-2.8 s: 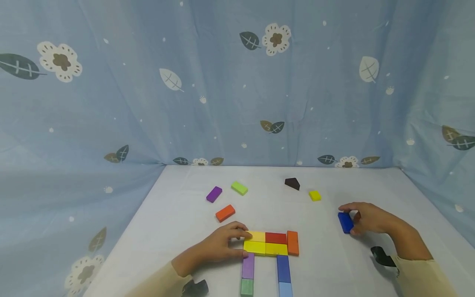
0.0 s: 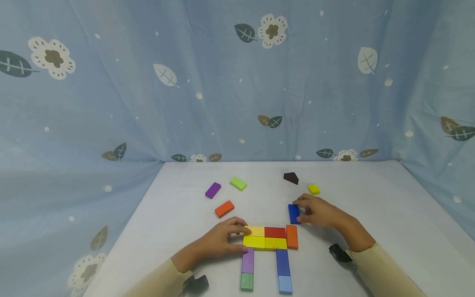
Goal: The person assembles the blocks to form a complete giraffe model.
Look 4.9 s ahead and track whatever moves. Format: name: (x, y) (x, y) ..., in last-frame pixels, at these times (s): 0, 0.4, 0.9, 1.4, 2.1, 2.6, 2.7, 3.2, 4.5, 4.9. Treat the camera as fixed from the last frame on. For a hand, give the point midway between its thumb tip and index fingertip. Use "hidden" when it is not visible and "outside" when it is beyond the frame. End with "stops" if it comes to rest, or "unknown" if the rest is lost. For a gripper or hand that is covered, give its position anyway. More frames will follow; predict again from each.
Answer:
right hand: (294, 216) (290, 217) (289, 218) (289, 218) (289, 217) (289, 218) (289, 218) (288, 218) (242, 192) (231, 187)

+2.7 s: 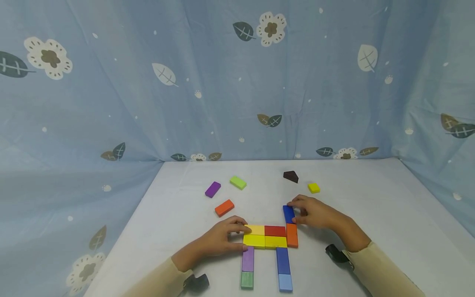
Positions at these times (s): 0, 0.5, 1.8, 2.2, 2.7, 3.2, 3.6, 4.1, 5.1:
lime green rectangular block: (238, 181) (238, 181) (238, 181) (233, 183) (236, 184) (246, 185) (251, 186) (261, 183) (280, 187)
dark brown trapezoid block: (292, 176) (292, 176) (292, 176) (292, 176) (292, 176) (292, 176) (292, 176) (292, 176) (310, 174)
right hand: (289, 216) (288, 216) (242, 192) (231, 186) (233, 185) (243, 185) (248, 185) (259, 182) (278, 187)

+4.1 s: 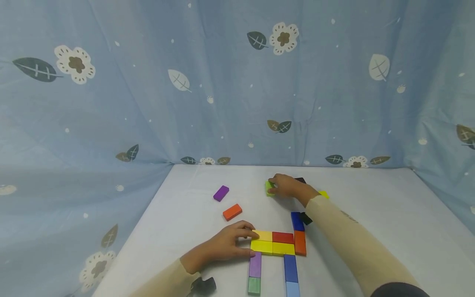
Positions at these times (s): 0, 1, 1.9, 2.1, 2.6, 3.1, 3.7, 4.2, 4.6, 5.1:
lime green rectangular block: (269, 189) (288, 194) (293, 201) (292, 202) stops
dark brown trapezoid block: (301, 181) (319, 181) (323, 184) stops
right hand: (268, 188) (287, 194) (290, 200) (290, 202) (291, 203) (291, 203) (291, 206) (291, 206) (291, 206) (297, 199)

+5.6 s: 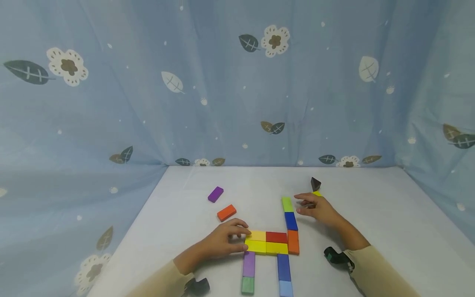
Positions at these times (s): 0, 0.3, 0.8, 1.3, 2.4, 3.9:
red-orange rectangular block: (226, 213) (226, 213) (226, 213) (228, 213) (248, 203) (277, 188)
left hand: (249, 245) (247, 240) (229, 216) (225, 213) (247, 204) (274, 188)
right hand: (295, 205) (291, 211) (290, 215) stops

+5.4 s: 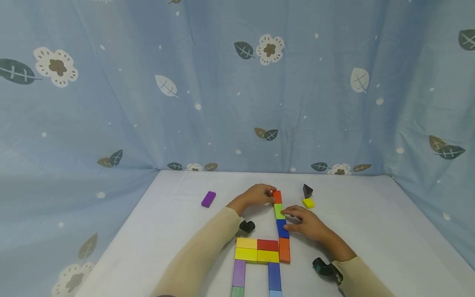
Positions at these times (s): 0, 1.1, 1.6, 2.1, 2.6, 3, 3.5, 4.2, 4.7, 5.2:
small yellow square block: (309, 203) (309, 203) (309, 203) (309, 203) (309, 203) (309, 203) (309, 203) (308, 202) (308, 202) (298, 199)
left hand: (275, 197) (275, 197) (275, 196) (260, 211) (238, 235) (235, 249) (235, 254) stops
right hand: (280, 222) (280, 221) (281, 222) (280, 221) (280, 222) (281, 220) (300, 203) (310, 206) (311, 206) (300, 201)

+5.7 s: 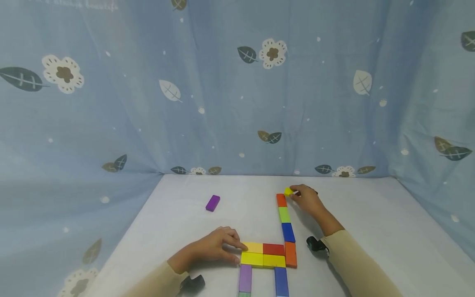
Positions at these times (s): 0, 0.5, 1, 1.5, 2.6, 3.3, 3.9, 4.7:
small yellow square block: (289, 192) (283, 189) (281, 188) stops
right hand: (290, 193) (285, 189) (283, 189) (282, 188) (280, 190) (281, 190) (296, 188) (313, 198)

